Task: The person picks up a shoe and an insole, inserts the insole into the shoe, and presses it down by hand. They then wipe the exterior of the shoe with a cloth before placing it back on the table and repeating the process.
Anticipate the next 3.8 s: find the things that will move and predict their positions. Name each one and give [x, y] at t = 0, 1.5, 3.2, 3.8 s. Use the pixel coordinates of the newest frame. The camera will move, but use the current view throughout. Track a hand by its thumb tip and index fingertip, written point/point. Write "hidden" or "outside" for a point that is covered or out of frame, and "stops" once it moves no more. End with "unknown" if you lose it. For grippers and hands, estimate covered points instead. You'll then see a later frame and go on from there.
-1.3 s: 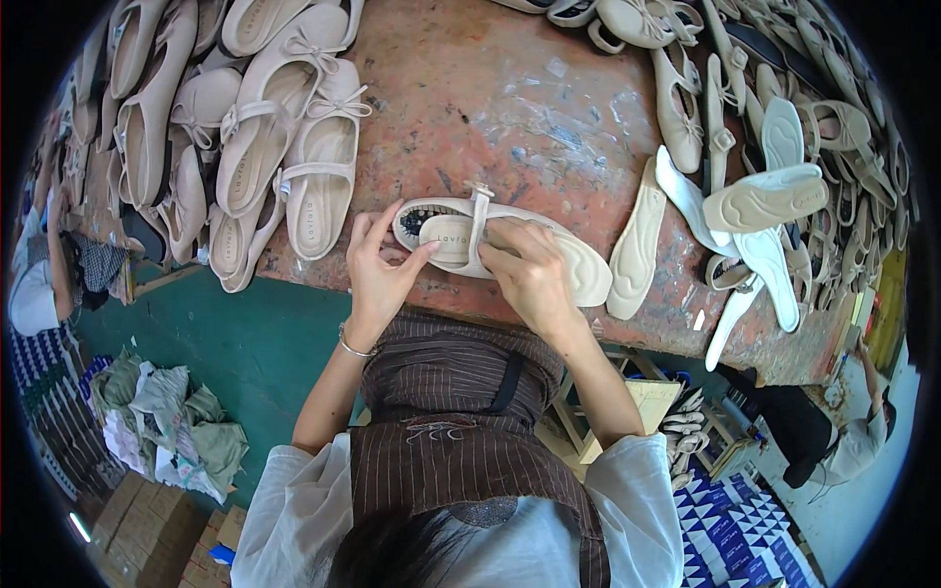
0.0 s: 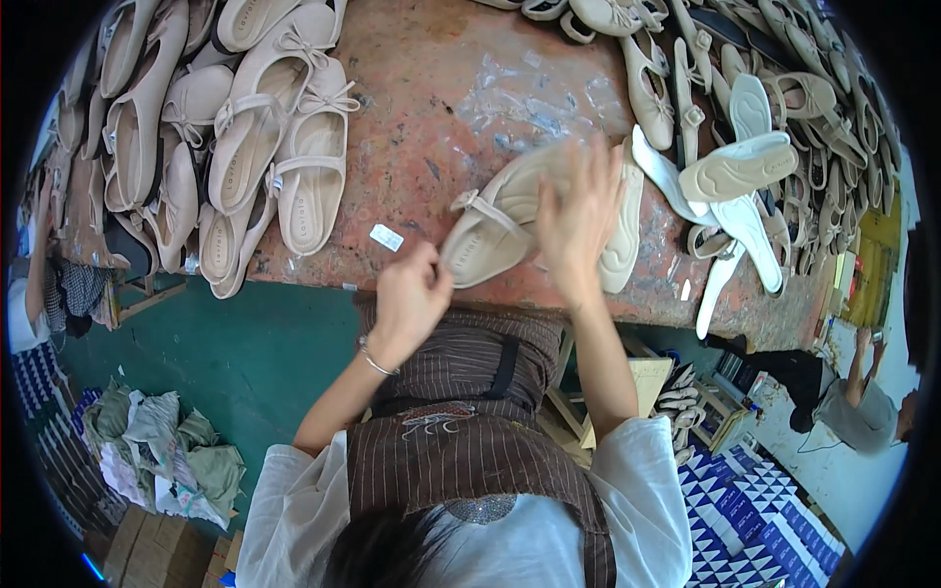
beige and white cushioned insole: [738, 172] [738, 172] [627, 114] [568, 196]
white cushioned insole: [740, 150] [740, 150] [684, 150] [741, 291]
left hand: [444, 264]/[432, 268] [499, 305]/[506, 269] [655, 162]/[632, 123] [537, 103]/[534, 56]
right hand: [547, 186]/[564, 149] [505, 223]/[509, 191] [643, 159]/[652, 119] [762, 292]/[741, 254]

